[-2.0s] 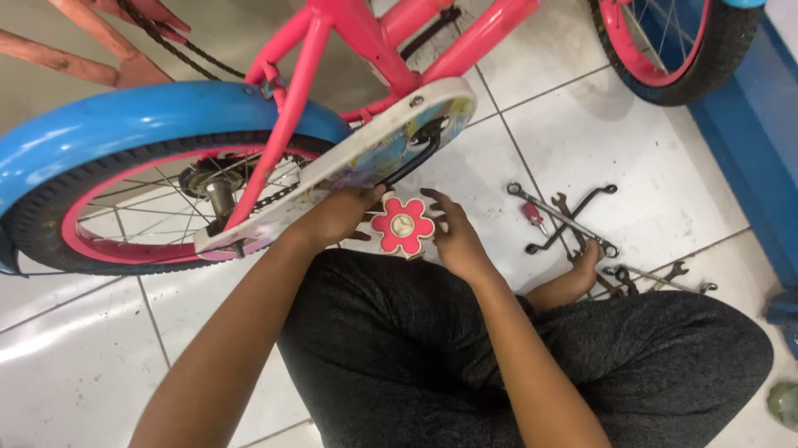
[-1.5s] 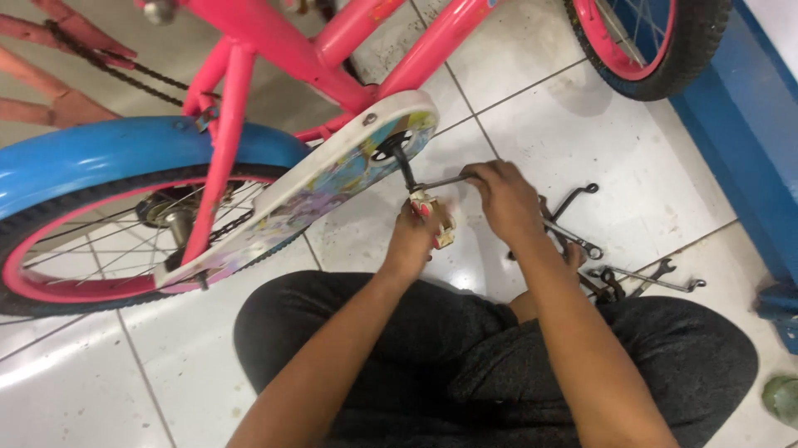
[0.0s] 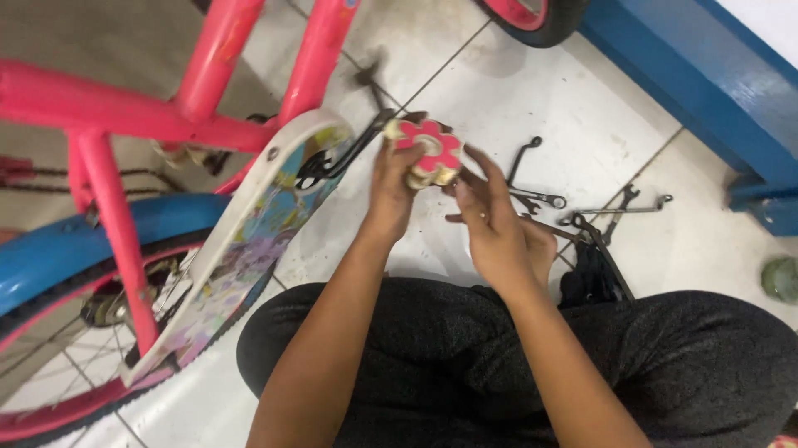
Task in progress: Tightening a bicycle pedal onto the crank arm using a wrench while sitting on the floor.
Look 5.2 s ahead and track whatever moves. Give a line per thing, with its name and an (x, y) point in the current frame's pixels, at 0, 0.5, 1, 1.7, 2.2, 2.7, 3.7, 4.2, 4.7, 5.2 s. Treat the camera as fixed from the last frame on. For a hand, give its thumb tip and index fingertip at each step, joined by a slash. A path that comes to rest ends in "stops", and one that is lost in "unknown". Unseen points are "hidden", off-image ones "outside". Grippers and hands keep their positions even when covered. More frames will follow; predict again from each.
pink flower-shaped pedal: (426, 149) (397, 148) stops
black crank arm: (357, 147) hidden hidden hidden hidden hidden hidden (323, 145) stops
small metal screw: hidden hidden hidden (545, 278) (545, 278) (551, 281) (575, 282) (520, 268) (421, 304) (390, 279)
left hand: (428, 137)/(421, 110) (494, 297)/(490, 270) (556, 318)/(569, 308) (535, 267)/(522, 274) (520, 294)/(527, 278) (538, 285)/(530, 280) (563, 285)/(574, 276) (514, 268)/(519, 267) (410, 311)/(420, 305) (375, 277)/(381, 274)
right hand: (459, 183)/(469, 144) (568, 287)/(576, 256) (615, 333)/(592, 317) (569, 292)/(568, 284) (568, 287)/(563, 280) (558, 288)/(553, 283) (578, 287)/(570, 278) (507, 276)/(500, 261) (434, 294)/(414, 286) (393, 282)/(390, 281)

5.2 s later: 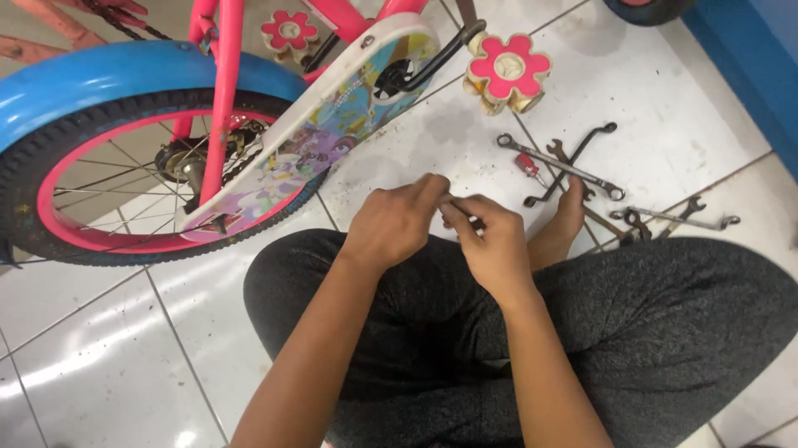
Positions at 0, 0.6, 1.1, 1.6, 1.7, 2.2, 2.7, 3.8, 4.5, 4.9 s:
small metal screw: (446, 198) (454, 210) (449, 195) (427, 175) (410, 162) (383, 136) hidden hidden hidden hidden
left hand: (435, 191)/(439, 194) (454, 200)/(446, 208) (416, 163)/(427, 179) (355, 150)/(364, 138) (356, 145)/(363, 131) (358, 159)/(363, 142) (356, 157)/(362, 138) (379, 158)/(376, 154) (385, 138)/(377, 146) (392, 132)/(382, 142)
right hand: (447, 207)/(443, 207) (453, 216)/(446, 223) (454, 203)/(451, 198) (428, 184)/(432, 181) (411, 168)/(415, 167) (385, 136)/(390, 130) (387, 130)/(388, 130) (391, 125)/(392, 127) (395, 127)/(393, 127) (402, 135)/(397, 134)

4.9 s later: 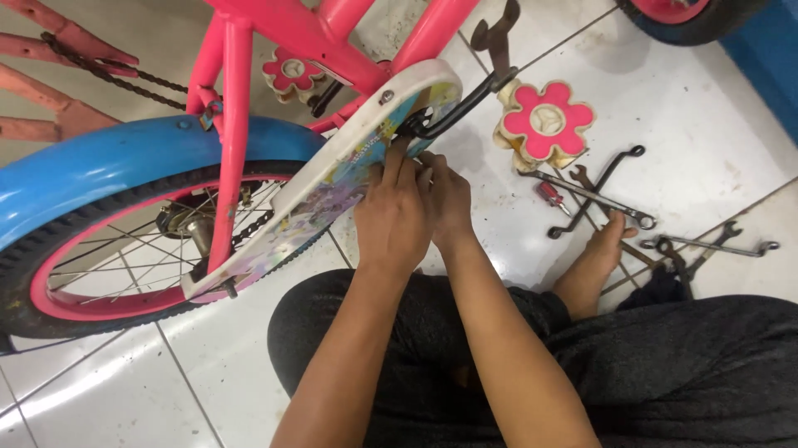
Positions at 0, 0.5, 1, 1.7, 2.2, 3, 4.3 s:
pink flower-shaped pedal: (546, 121) (546, 121) (535, 127) (530, 125) (542, 119) (541, 126) (539, 129)
dark open-end wrench: (499, 47) (499, 47) (482, 51) (458, 57) (461, 44) hidden hidden
left hand: (430, 167)/(416, 175) (390, 56)/(437, 7) outside/(480, 7) outside/(446, 12) outside/(448, 8) (500, 5)/outside (508, 39)/(516, 43)
right hand: (428, 160)/(419, 155) (632, 177)/(587, 187) (545, 96)/(555, 98) (527, 97)/(558, 95) (539, 95)/(575, 94) (530, 101)/(572, 99) (533, 101)/(568, 111)

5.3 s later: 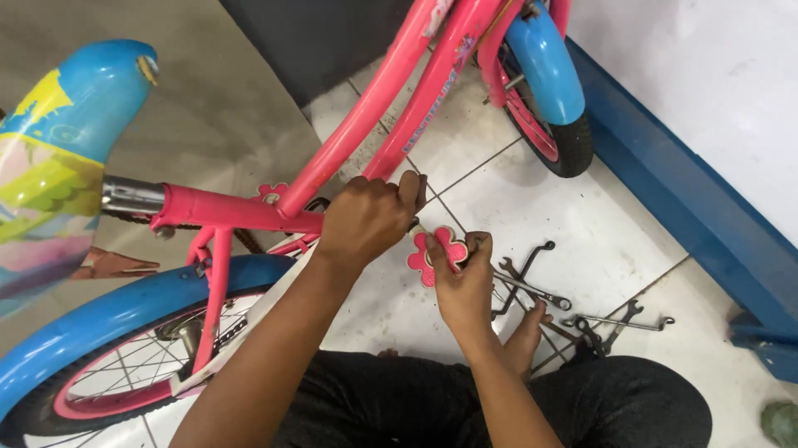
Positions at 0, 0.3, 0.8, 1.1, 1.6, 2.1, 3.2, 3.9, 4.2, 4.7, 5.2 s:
dark open-end wrench: hidden hidden hidden hidden hidden hidden (420, 295) (440, 313) (470, 290) stops
left hand: (396, 187)/(396, 194) (416, 219)/(416, 227) (410, 223)/(410, 228) (410, 225)/(399, 235) (386, 202)/(387, 207) (370, 217)/(367, 220) (406, 290)/(417, 310) (430, 319)/(426, 315) (380, 299)/(373, 294) (368, 280)/(361, 286) (356, 279)/(346, 268)
right hand: (426, 242)/(460, 250) (436, 248)/(467, 256) (427, 248)/(459, 255) (435, 250)/(461, 255) (426, 245)/(461, 253) (420, 252)/(454, 261) (477, 281)/(487, 284) (463, 294)/(460, 297) (411, 293)/(403, 290) (381, 258)/(375, 251) (377, 250)/(371, 251)

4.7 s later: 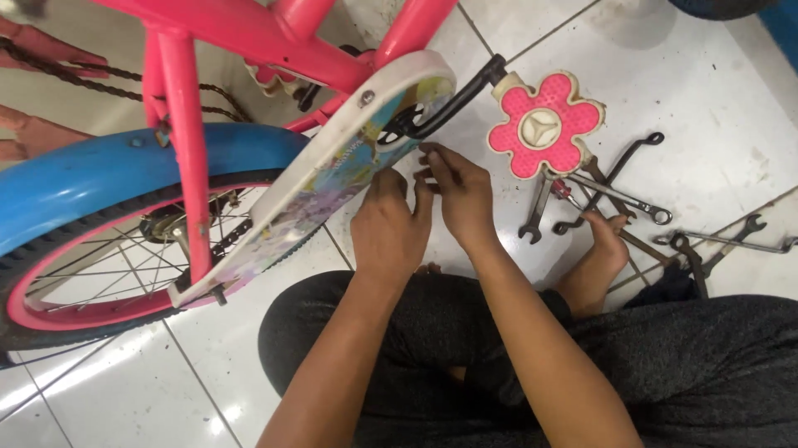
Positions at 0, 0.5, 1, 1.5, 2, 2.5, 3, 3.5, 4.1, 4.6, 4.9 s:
left hand: (417, 184)/(406, 193) (397, 183)/(381, 170) (401, 167)/(403, 156) (386, 167)/(395, 159) (380, 171)/(388, 165) (383, 168)/(388, 160) (394, 175)/(376, 181) (406, 167)/(400, 172) (407, 175)/(414, 175) (394, 168)/(403, 168) (387, 165)/(397, 160)
right hand: (434, 156)/(424, 147) (428, 145)/(416, 149) (432, 147)/(420, 146) (425, 147)/(421, 140) (418, 140)/(415, 138) (418, 139)/(412, 140) (422, 144)/(417, 142) (420, 144)/(413, 138) (421, 145)/(415, 142) (425, 139)/(414, 137) (423, 138)/(413, 140)

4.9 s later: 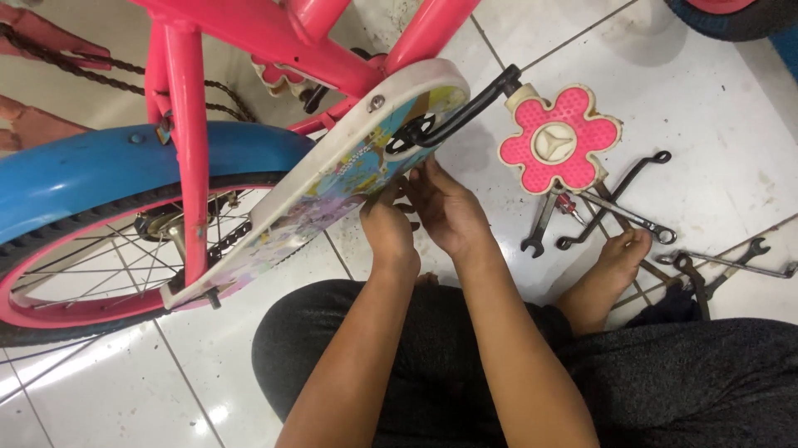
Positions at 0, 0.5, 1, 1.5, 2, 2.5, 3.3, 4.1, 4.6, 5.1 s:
left hand: (392, 182)/(402, 176) (392, 161)/(396, 150) (392, 171)/(400, 160) (384, 174)/(397, 158) (385, 176)/(393, 161) (381, 186)/(395, 167) (383, 185)/(389, 164) (377, 188)/(393, 167) (374, 188)/(388, 164) (377, 190)/(394, 167)
right hand: (430, 156)/(419, 157) (433, 156)/(425, 163) (427, 141)/(420, 141) (427, 151)/(424, 155) stops

